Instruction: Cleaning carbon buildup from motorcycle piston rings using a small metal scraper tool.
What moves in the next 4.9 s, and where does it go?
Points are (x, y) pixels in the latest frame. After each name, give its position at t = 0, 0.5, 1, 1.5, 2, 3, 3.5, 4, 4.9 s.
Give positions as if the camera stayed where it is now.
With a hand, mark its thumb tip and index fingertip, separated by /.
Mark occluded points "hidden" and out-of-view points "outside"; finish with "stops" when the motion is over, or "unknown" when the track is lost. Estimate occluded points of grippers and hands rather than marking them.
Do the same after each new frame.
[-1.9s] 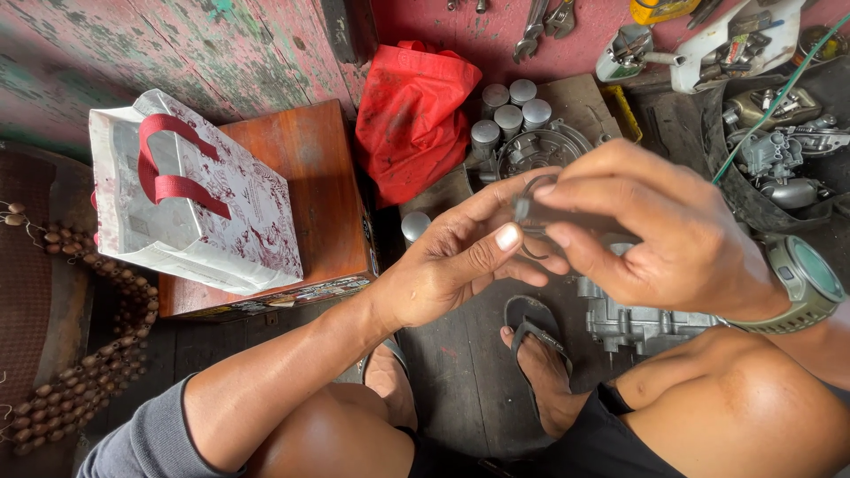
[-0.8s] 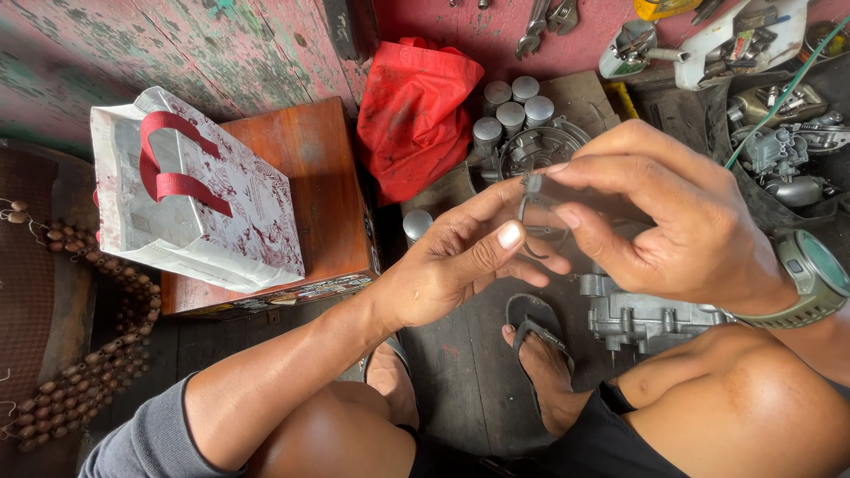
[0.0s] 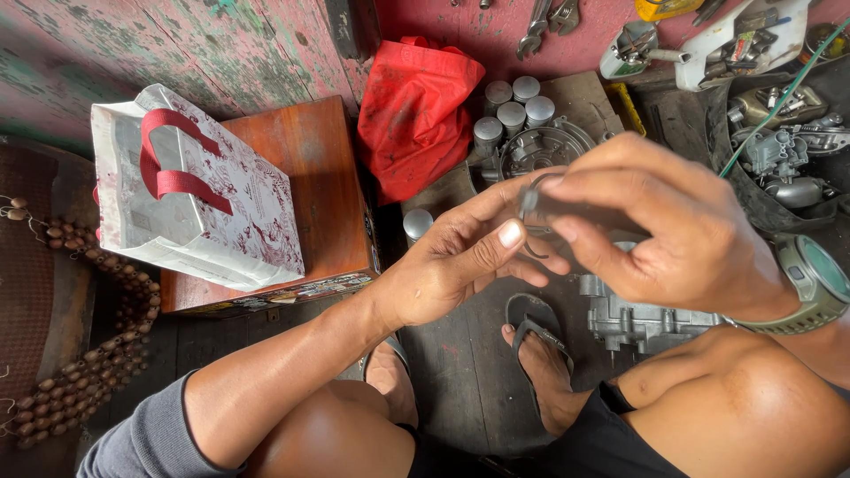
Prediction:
small flat metal scraper: (545, 203) (549, 204) (558, 190) (549, 222) (554, 189) (559, 176) (547, 212) (551, 216) (554, 204)
left hand: (520, 235)/(556, 176) (514, 236)/(555, 179) (513, 234)/(552, 180) (514, 239)/(557, 183) (511, 231)/(549, 185) (513, 236)/(544, 168) (525, 243)/(551, 163) (528, 250)/(545, 162) (528, 247)/(541, 160)
right hand: (557, 223)/(551, 185) (560, 226)/(556, 187) (567, 214)/(570, 175) (563, 238)/(559, 196) (568, 211)/(566, 170) (577, 194)/(571, 160) (559, 218)/(554, 189) (557, 211)/(557, 191) (563, 197)/(556, 181)

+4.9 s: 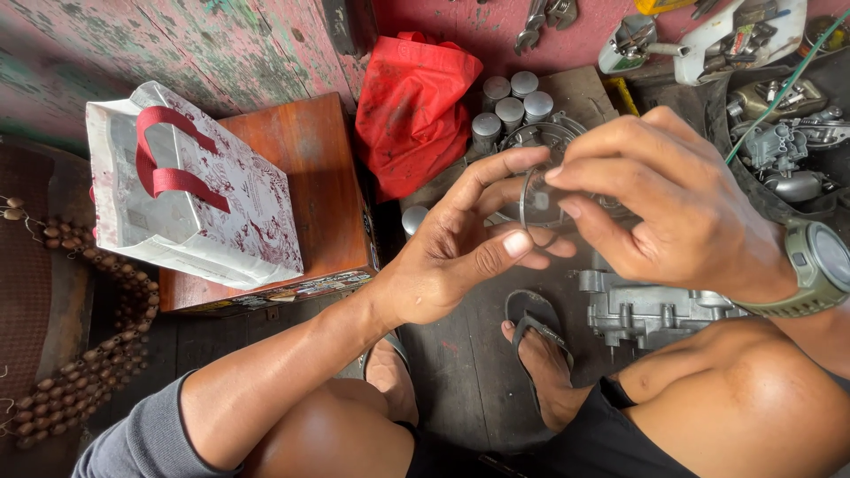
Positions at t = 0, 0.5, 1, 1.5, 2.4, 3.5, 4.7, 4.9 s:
small flat metal scraper: (554, 199) (548, 224) (559, 207) (551, 206) (552, 212) (546, 191) (542, 208) (543, 213)
right hand: (563, 192)/(556, 176) (563, 213)/(557, 197) (569, 198)/(566, 181) (559, 197)/(554, 180) (559, 214)/(553, 187) (558, 183)/(547, 169) (557, 201)/(546, 187) (556, 215)/(551, 191)

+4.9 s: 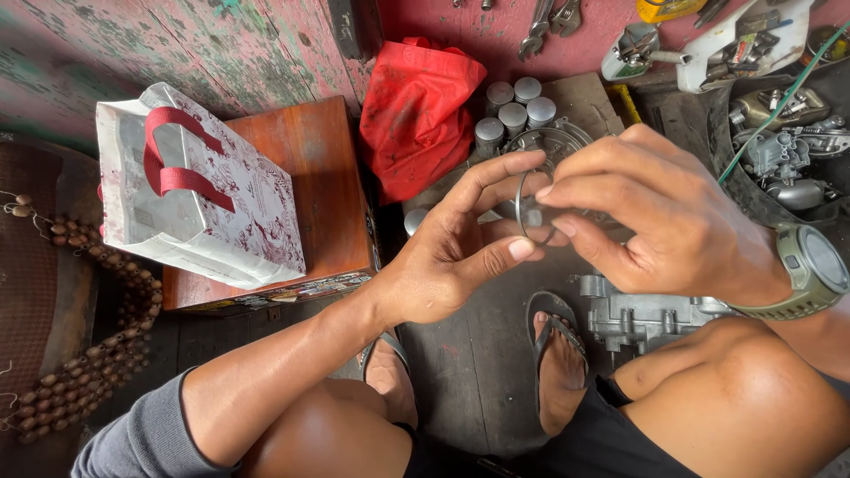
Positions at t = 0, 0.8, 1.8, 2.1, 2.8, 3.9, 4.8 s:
left hand: (529, 250)/(535, 158) (528, 259)/(535, 167) (529, 258)/(541, 164) (532, 260)/(545, 171) stops

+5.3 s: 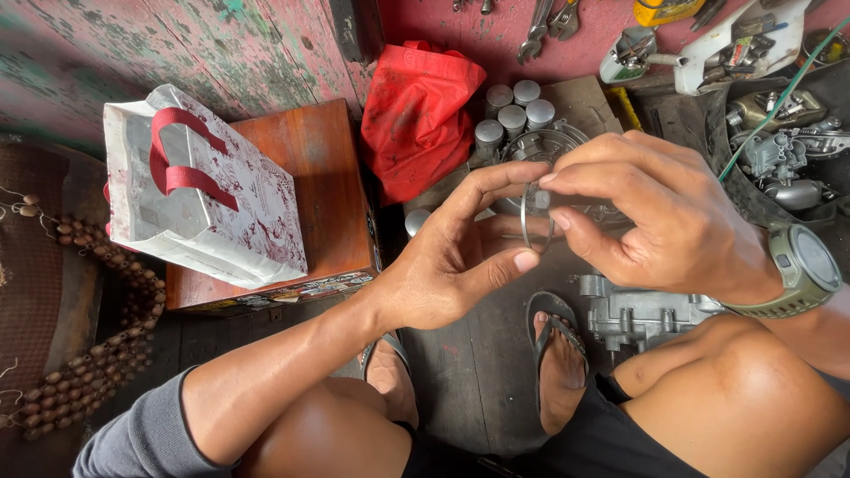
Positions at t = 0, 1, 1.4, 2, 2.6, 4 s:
left hand: (532, 259)/(538, 172) (532, 256)/(538, 169) (528, 255)/(532, 155) (534, 263)/(536, 162) (533, 265)/(533, 163) (534, 267)/(536, 170)

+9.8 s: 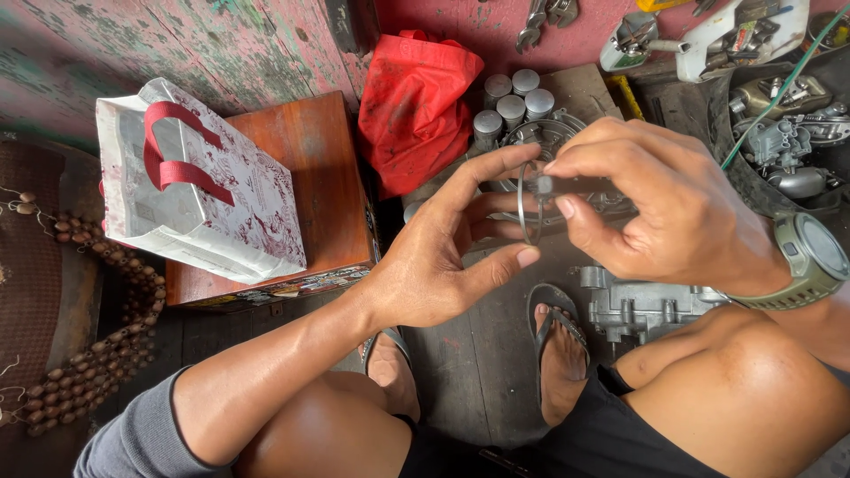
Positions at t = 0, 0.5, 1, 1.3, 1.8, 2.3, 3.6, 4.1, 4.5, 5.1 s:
small flat metal scraper: (556, 186) (561, 194) (553, 187) (552, 189) (559, 187) (555, 193) (551, 189) (556, 174) (553, 176) (552, 168)

